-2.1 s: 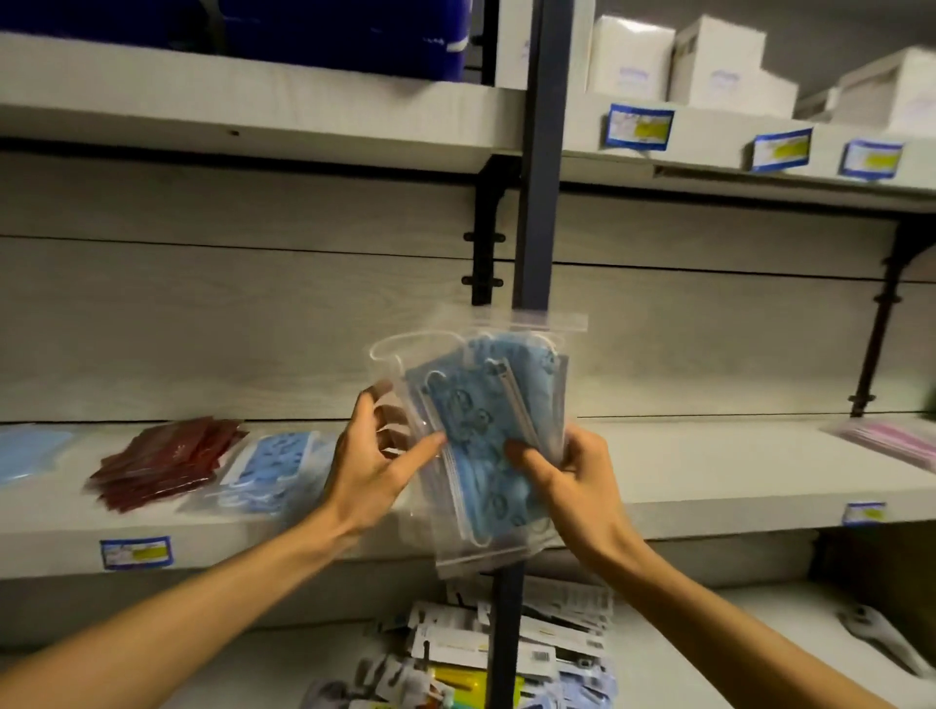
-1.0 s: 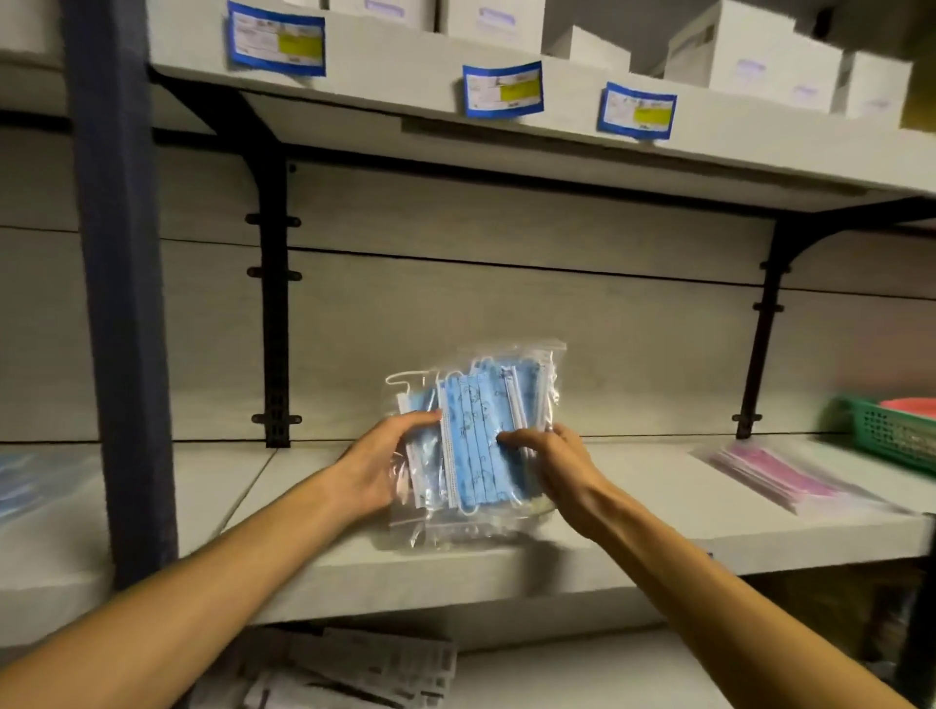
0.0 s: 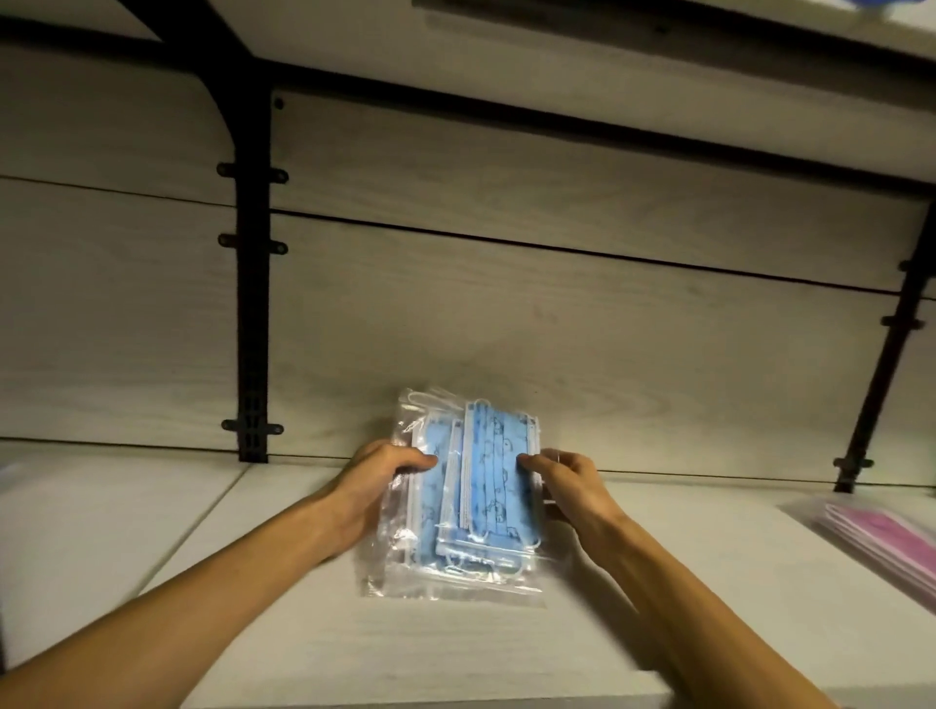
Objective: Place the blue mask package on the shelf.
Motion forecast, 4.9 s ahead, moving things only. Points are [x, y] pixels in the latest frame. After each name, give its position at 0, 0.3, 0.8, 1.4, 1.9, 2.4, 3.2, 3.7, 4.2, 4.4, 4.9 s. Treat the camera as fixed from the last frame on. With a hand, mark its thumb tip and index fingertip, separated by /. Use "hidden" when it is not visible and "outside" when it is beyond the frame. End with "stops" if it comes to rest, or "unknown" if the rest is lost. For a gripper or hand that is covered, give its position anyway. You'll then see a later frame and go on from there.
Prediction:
bunch of bagged blue masks with cartoon outline print: [465, 494] [460, 496] [461, 498] [459, 497] [468, 492] [490, 487] [490, 506] [508, 509] [488, 530] [475, 534] [429, 522]
left hand: [440, 461]/[434, 457] [437, 467]/[432, 455] [418, 464]/[418, 470] [417, 458]/[421, 469] [425, 456]/[423, 475] [439, 454]/[437, 467] [466, 459]/[458, 454] [454, 465]/[454, 467] [447, 472]/[445, 496] [433, 474]/[433, 492] [414, 457]/[413, 467]
right hand: [522, 460]/[518, 474] [521, 459]/[515, 469] [529, 465]/[526, 473] [532, 468]/[530, 467] [551, 468]/[547, 476] [604, 465]/[600, 465] [595, 467]/[597, 478] [629, 463]/[630, 469] [601, 504]/[607, 508] [587, 542]/[662, 498] [493, 550]/[503, 526]

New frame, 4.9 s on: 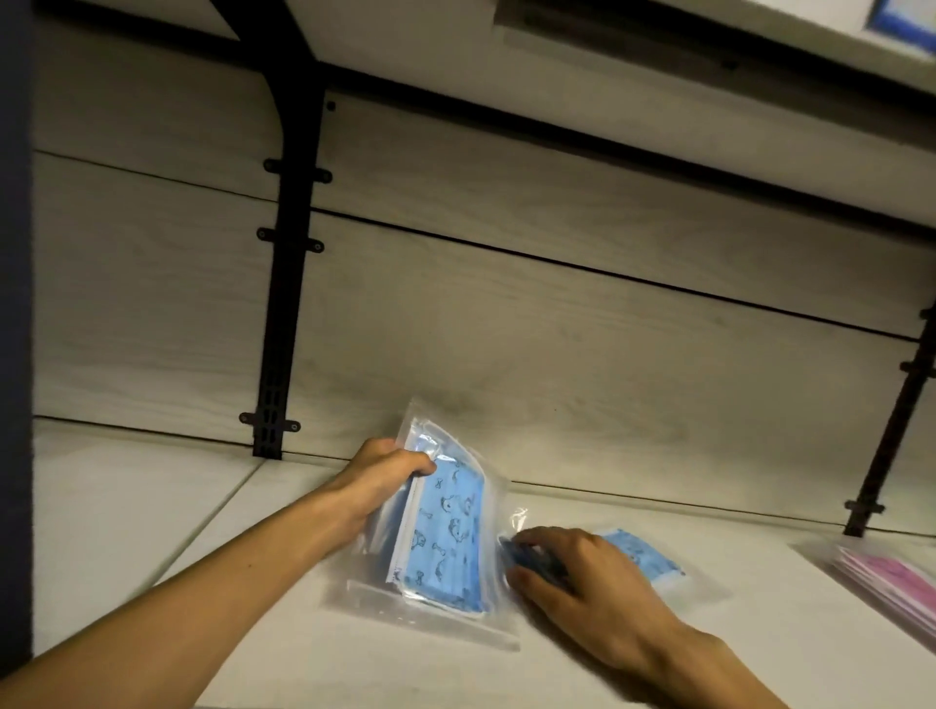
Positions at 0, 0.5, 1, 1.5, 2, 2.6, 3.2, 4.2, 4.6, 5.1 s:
bunch of bagged blue masks with cartoon outline print: [446, 529] [438, 461] [468, 437] [479, 455] [490, 484] [483, 460] [531, 457] [603, 516] [606, 520] [593, 563]
left hand: [433, 462]/[430, 472] [429, 393]/[407, 392] [425, 398]/[446, 404] [434, 393]/[406, 398] [433, 392]/[426, 406] [467, 419]/[454, 419] [479, 442]/[506, 428] [565, 495]/[551, 489] [557, 507]/[551, 497] [547, 500]/[472, 517]
right hand: [514, 562]/[520, 538] [469, 508]/[479, 510] [530, 475]/[525, 457] [568, 486]/[563, 475] [610, 482]/[608, 496] [523, 493]/[526, 490] [571, 484]/[565, 484] [661, 500]/[655, 431] [687, 527]/[688, 521] [654, 539]/[680, 557]

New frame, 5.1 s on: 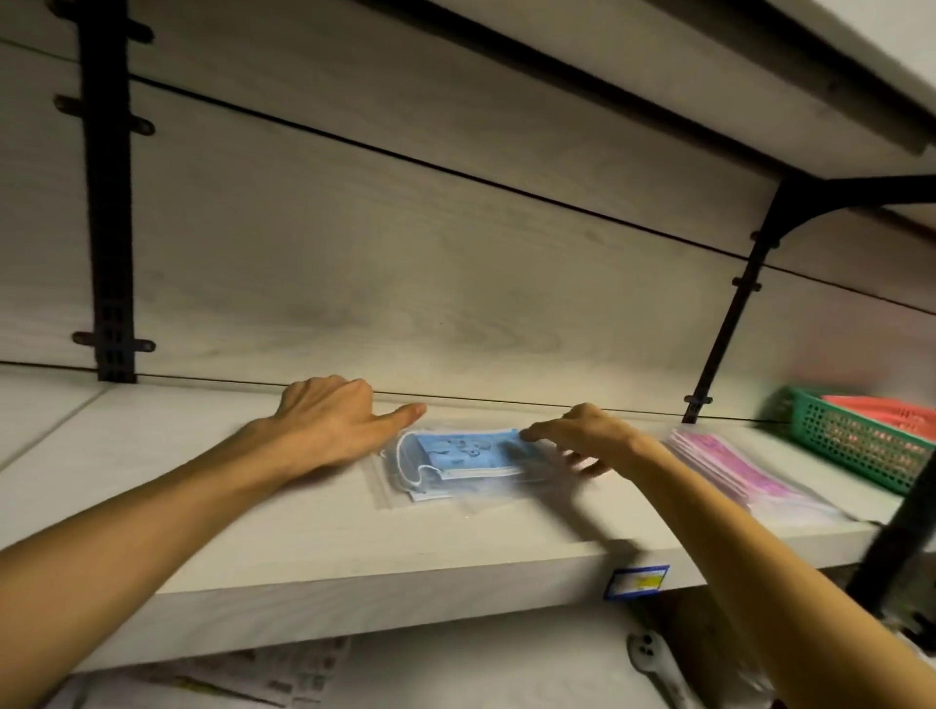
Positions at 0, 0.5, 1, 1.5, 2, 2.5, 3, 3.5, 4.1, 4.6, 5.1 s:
bunch of bagged blue masks with cartoon outline print: [468, 458] [452, 448] [456, 422] [466, 401] [471, 408] [477, 361] [519, 363] [476, 379] [481, 378] [488, 387] [471, 402]
left hand: [423, 403]/[353, 426] [414, 402]/[383, 402] [402, 396]/[378, 385] [421, 376]/[409, 361] [435, 398]/[420, 376] [440, 381]/[434, 368] [449, 368]/[425, 343] [450, 407]/[431, 369] [455, 403]/[443, 373] [459, 393]/[458, 373] [393, 379]/[412, 380]
right hand: [523, 433]/[545, 448] [495, 446]/[511, 452] [503, 433]/[508, 406] [522, 421]/[524, 392] [530, 418]/[527, 409] [535, 405]/[532, 414] [545, 380]/[535, 363] [501, 401]/[508, 377] [503, 403]/[507, 372] [523, 384]/[524, 384] [559, 383]/[554, 381]

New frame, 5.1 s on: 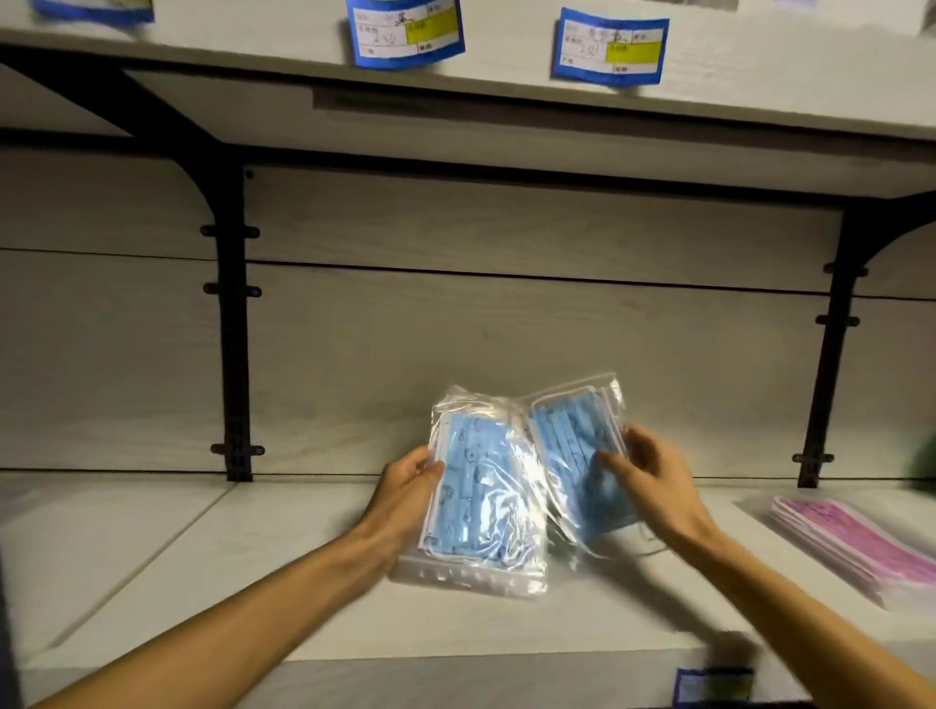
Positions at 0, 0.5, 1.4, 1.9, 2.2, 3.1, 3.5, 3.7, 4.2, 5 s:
bunch of bagged blue masks with cartoon outline print: [512, 482] [446, 538] [464, 540] [470, 464] [498, 455] [483, 441] [534, 440] [559, 474] [555, 503] [568, 486]
left hand: [439, 465]/[457, 465] [433, 474]/[461, 507] [421, 526]/[446, 523] [437, 454]/[439, 431] [475, 466]/[471, 444] [478, 479]/[482, 458] [499, 487]/[502, 458] [491, 486]/[454, 448] [514, 509]/[481, 473] [502, 498]/[502, 486]
right hand: [600, 457]/[593, 455] [461, 522]/[451, 464] [486, 510]/[486, 499] [513, 455]/[547, 453] [534, 498]/[532, 484] [541, 492]/[565, 463] [592, 487]/[594, 451] [623, 484]/[619, 455] [611, 515]/[610, 479] [621, 505]/[613, 487]

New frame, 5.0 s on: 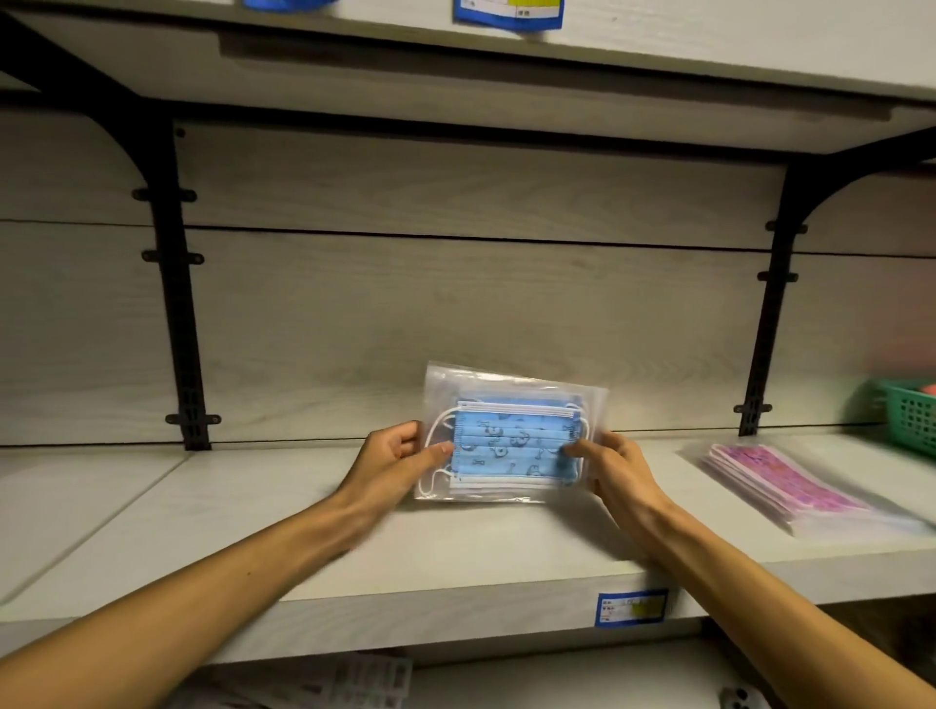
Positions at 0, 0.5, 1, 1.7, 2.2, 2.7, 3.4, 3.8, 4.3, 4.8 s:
bunch of bagged blue masks with cartoon outline print: [512, 439] [517, 430] [506, 450] [512, 416] [629, 383] [622, 482] [635, 498] [615, 493] [624, 497] [652, 488]
left hand: [447, 452]/[449, 441] [426, 417]/[436, 419] [456, 447]/[447, 439] [466, 411]/[452, 414] [596, 357]/[526, 352] [616, 491]/[584, 490] [661, 524]/[599, 472] [626, 507]/[600, 491] [613, 491]/[588, 478] [326, 568]/[308, 473]
right hand: [563, 454]/[556, 439] [569, 454]/[562, 436] [569, 452]/[562, 444] [567, 398]/[589, 325] [690, 391]/[686, 400] [669, 469]/[675, 474] [683, 491]/[691, 481] [643, 502]/[647, 484] [644, 483]/[643, 466] [404, 561]/[433, 476]

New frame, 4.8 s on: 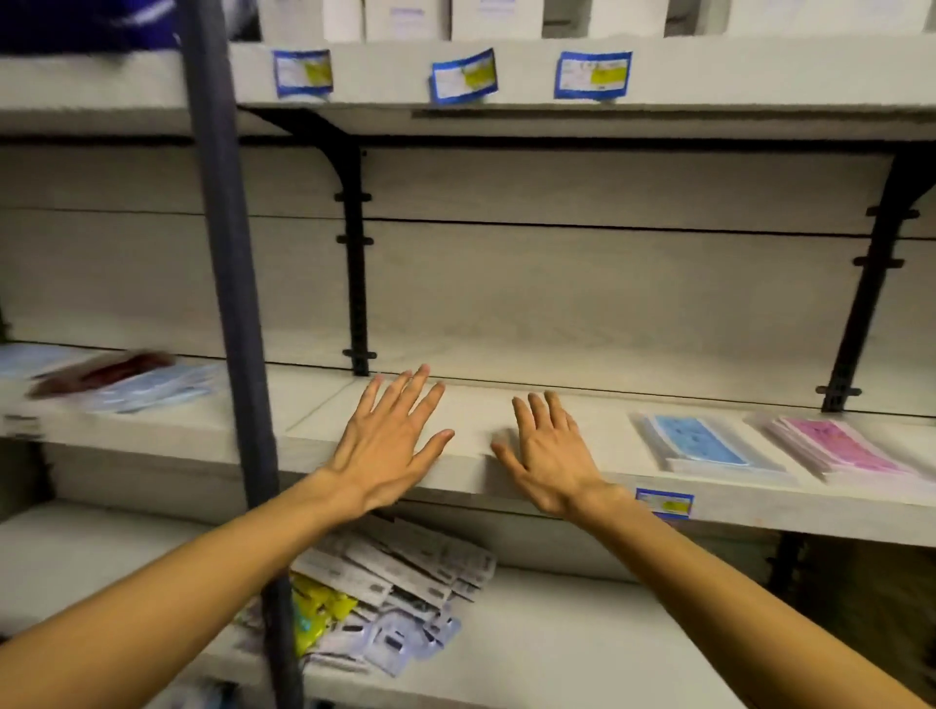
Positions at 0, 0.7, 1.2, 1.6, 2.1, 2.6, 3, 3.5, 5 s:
bunch of bagged blue masks with colorful print: [154, 387] [154, 387] [154, 387] [150, 393] [135, 390] [135, 386] [122, 359] [202, 410] [476, 380]
left hand: [450, 428]/[440, 378] [98, 436]/[100, 412] [108, 370]/[122, 369] [140, 373]/[137, 382] [126, 371]/[135, 381] [129, 379]/[133, 371] [122, 358]/[131, 322] [190, 420]/[210, 397] [454, 378]/[449, 366]
right hand: [494, 439]/[516, 395] [118, 467]/[131, 411] [182, 364]/[195, 375] [189, 365]/[214, 380] [169, 366]/[195, 384] [144, 387]/[181, 374] [128, 368]/[156, 342] [221, 440]/[278, 392] [547, 354]/[545, 351]

